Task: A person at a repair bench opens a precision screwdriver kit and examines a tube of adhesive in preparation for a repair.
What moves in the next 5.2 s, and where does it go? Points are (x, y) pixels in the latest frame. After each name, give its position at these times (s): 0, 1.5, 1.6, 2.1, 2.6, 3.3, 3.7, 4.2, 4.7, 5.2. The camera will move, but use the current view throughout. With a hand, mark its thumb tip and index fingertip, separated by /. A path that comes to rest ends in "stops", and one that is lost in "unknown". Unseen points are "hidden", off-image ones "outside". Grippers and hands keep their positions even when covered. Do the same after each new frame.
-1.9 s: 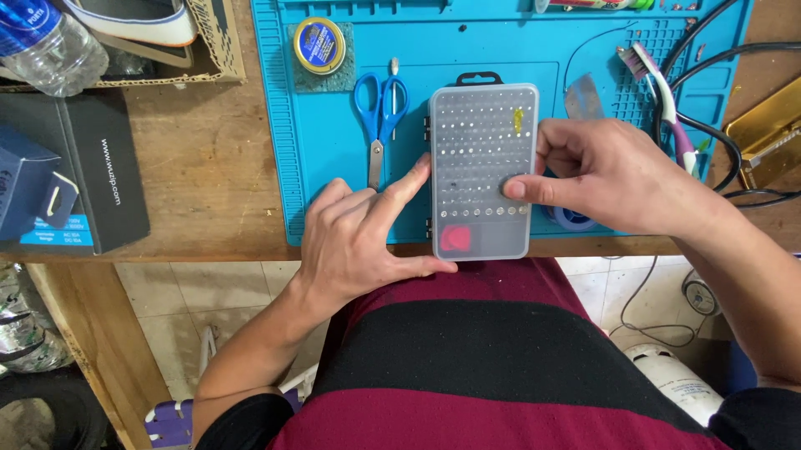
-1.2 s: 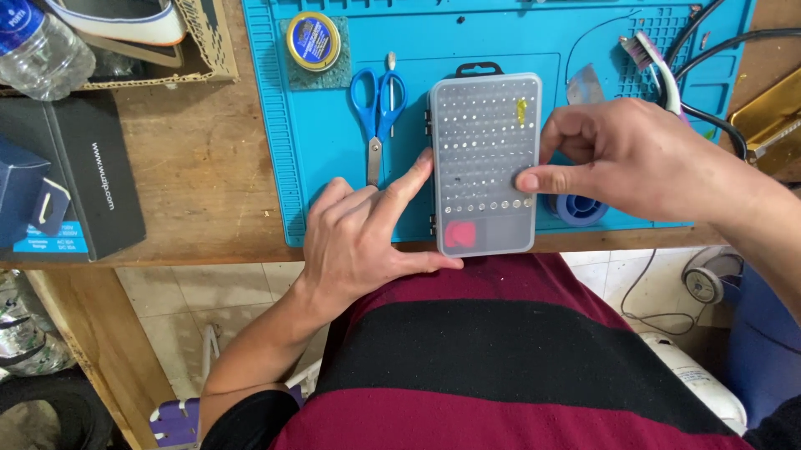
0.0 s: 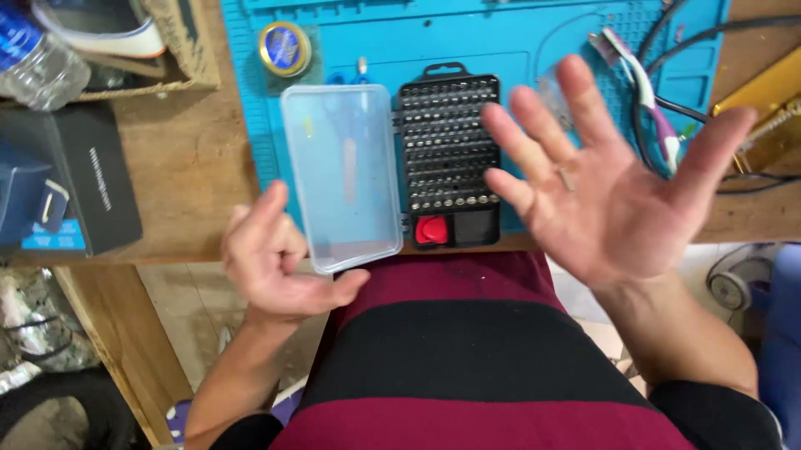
small metal screwdriver bit: (567, 180) (515, 247) (516, 247) (532, 210) (462, 194) hidden hidden hidden hidden hidden
small metal screwdriver bit: hidden hidden hidden hidden hidden hidden hidden hidden (362, 221) (484, 188)
left hand: (367, 273)/(275, 187) (507, 243)/(503, 229) (507, 243)/(497, 231) (485, 216)/(477, 203) (310, 207)/(328, 197) (314, 204)/(329, 202) (310, 214)/(329, 204) (251, 321)/(349, 100) (280, 326)/(333, 80) (410, 224)/(424, 190)
right hand: (749, 120)/(565, 68) (526, 253)/(525, 219) (529, 254)/(529, 226) (554, 223)/(564, 208) (465, 185)/(464, 186) (457, 187)/(464, 170) (460, 236)/(458, 192) (388, 272)/(395, 207) (387, 242)/(397, 201) (503, 198)/(521, 193)

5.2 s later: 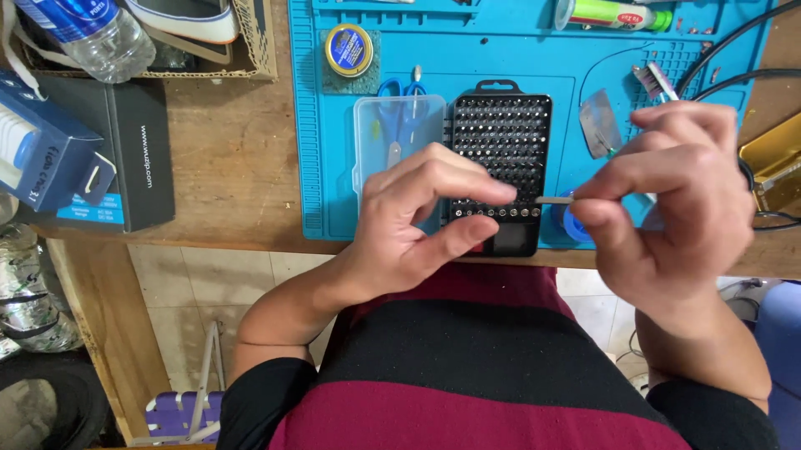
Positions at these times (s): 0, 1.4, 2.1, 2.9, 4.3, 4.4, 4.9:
screwdriver bit case with clear lid: (498, 167) (498, 167) (498, 167) (498, 167) (523, 172) (520, 174) (518, 187)
small metal screwdriver bit: (554, 200) (487, 186) hidden hidden hidden hidden hidden
left hand: (491, 227)/(502, 196) (483, 189)/(480, 176) (369, 171)/(362, 142) (366, 163)/(359, 133) (552, 277)/(637, 168) (540, 267)/(635, 171) (551, 267)/(571, 223)
right hand: (583, 211)/(586, 208) (488, 175)/(510, 172) (506, 158)/(524, 175) (544, 181)/(516, 183) (654, 239)/(638, 222) (645, 239)/(633, 221) (621, 231)/(614, 217)

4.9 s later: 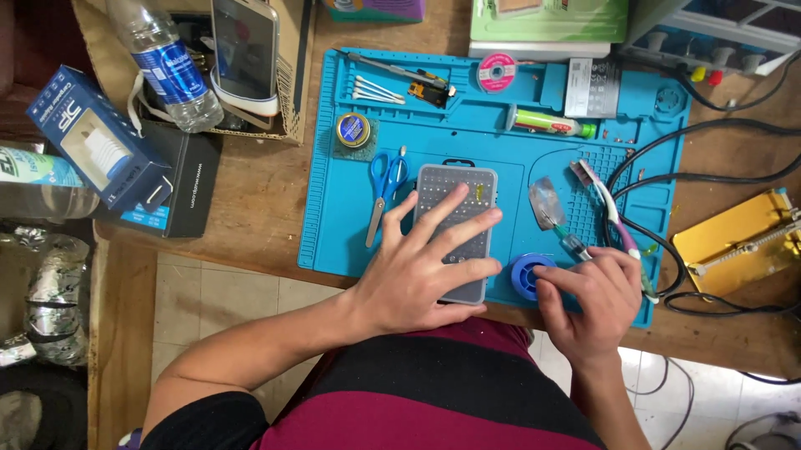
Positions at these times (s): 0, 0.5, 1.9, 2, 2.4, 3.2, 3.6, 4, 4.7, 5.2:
screwdriver bit case with clear lid: (453, 231) (437, 231) (245, 217) (239, 210) (240, 198) (229, 202) stops
green-labelled adhesive tube: (547, 121) (547, 121) (547, 121) (547, 121) (547, 121) (547, 121) (548, 121) (537, 112) (474, 218) (462, 243)
green tube cap: (588, 130) (588, 130) (588, 130) (588, 130) (588, 130) (588, 130) (586, 129) (574, 75) (527, 195) (516, 249)
left hand: (487, 308)/(498, 268) (471, 309)/(469, 257) (273, 258)/(276, 239) (270, 251)/(273, 230) (272, 243)/(277, 222) (503, 188)/(516, 149) (524, 132)/(538, 103) (523, 142)/(524, 126) (458, 237)/(473, 212) (441, 241)/(457, 219)
right hand: (542, 281)/(541, 271) (536, 277)/(536, 268) (538, 276)/(541, 271) (554, 278)/(562, 264) (772, 312)/(719, 219) (717, 334)/(705, 248) (670, 333)/(675, 256) (649, 324)/(656, 254) (540, 243)/(552, 212) (507, 247)/(519, 250)

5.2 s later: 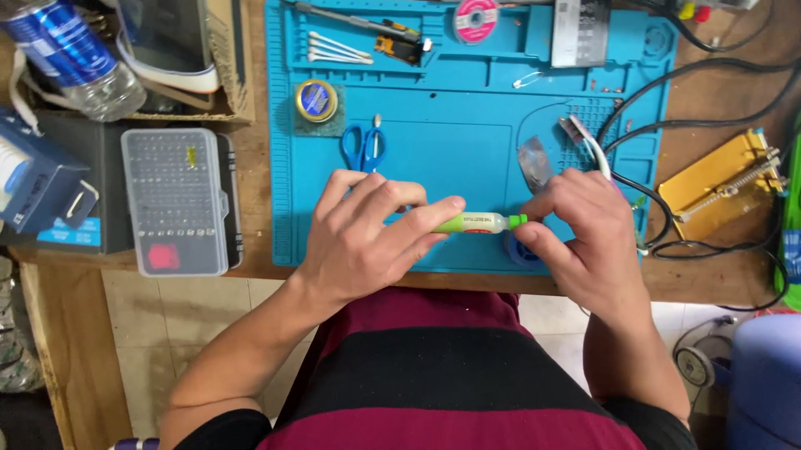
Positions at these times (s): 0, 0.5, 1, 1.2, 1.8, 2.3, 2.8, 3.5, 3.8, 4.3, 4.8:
green-labelled adhesive tube: (461, 222) (441, 227) (436, 232) (440, 234) (443, 235) (445, 234) (446, 234) (451, 234) stops
green tube cap: (517, 221) (501, 226) (530, 233) (509, 239) (505, 238) (506, 239) (508, 239) (512, 239) (510, 241) (505, 239) (503, 243)
left hand: (447, 229)/(463, 202) (434, 243)/(439, 217) (422, 234)/(433, 229) (428, 238)/(441, 231) (433, 240)/(444, 230) (435, 241)/(447, 228) (438, 240)/(449, 229) (440, 240)/(451, 227) (443, 241)/(452, 228) (450, 242)/(452, 222) (455, 256)/(455, 225)
right hand: (519, 227)/(524, 224) (495, 239)/(499, 212) (518, 244)/(539, 222) (499, 249)/(520, 226) (498, 251)/(511, 227) (501, 253)/(512, 228) (503, 255)/(515, 229) (506, 254)/(519, 227) (505, 256)/(517, 229) (496, 261)/(510, 233) (505, 251)/(519, 257)

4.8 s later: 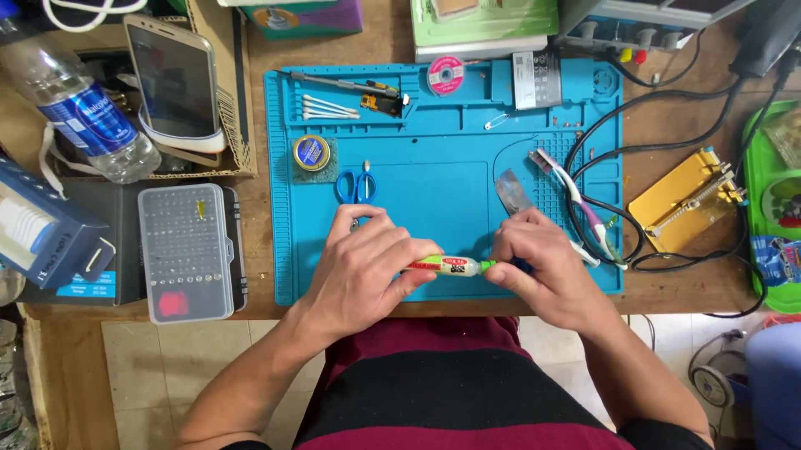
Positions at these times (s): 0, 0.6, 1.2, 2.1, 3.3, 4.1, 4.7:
green-labelled adhesive tube: (441, 265) (449, 270) (466, 276) (457, 290) (424, 275) stops
green tube cap: (487, 266) (460, 218) (464, 221) (451, 237) (475, 274) (476, 268) (468, 255)
left hand: (438, 278)/(438, 251) (444, 272)/(465, 277) (461, 281)/(487, 281) (460, 280)/(480, 282) (450, 289)/(458, 266) (453, 289)/(455, 262) (456, 295)/(454, 266)
right hand: (485, 271)/(501, 277) (432, 322)/(483, 250) (439, 333)/(490, 241) (425, 353)/(465, 253) (474, 286)/(480, 261) (470, 288)/(482, 272) (474, 279)/(491, 286)

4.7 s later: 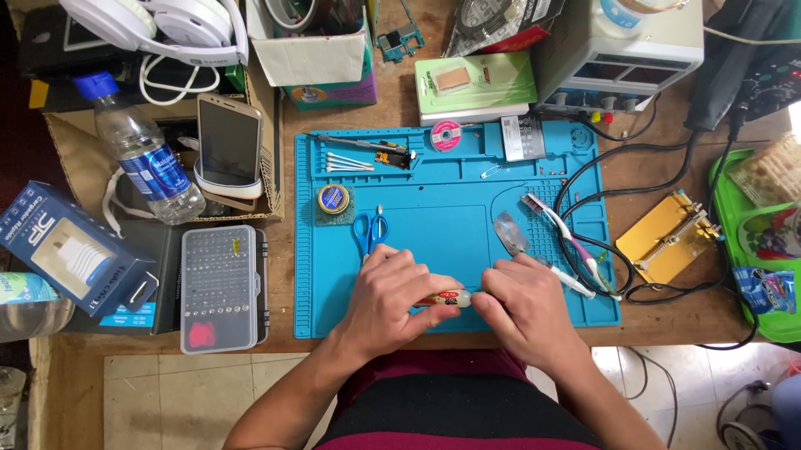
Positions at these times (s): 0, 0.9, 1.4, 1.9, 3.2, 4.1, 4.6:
green-labelled adhesive tube: (437, 299) (457, 307) (448, 301) (465, 279) (428, 289) (445, 277) (455, 285)
green tube cap: (470, 277) (458, 259) (449, 253) (464, 232) (478, 283) (496, 291) (506, 290)
left hand: (461, 313)/(458, 290) (451, 284)/(480, 286) (444, 272)/(470, 272) (463, 341)/(456, 222) (382, 303)/(458, 237) (408, 278)/(407, 292) (433, 295)/(435, 274)
right hand: (476, 299)/(492, 309) (429, 347)/(475, 282) (428, 358)/(462, 270) (441, 346)/(478, 253) (480, 302)/(459, 263) (492, 308)/(484, 276) (516, 304)/(498, 295)

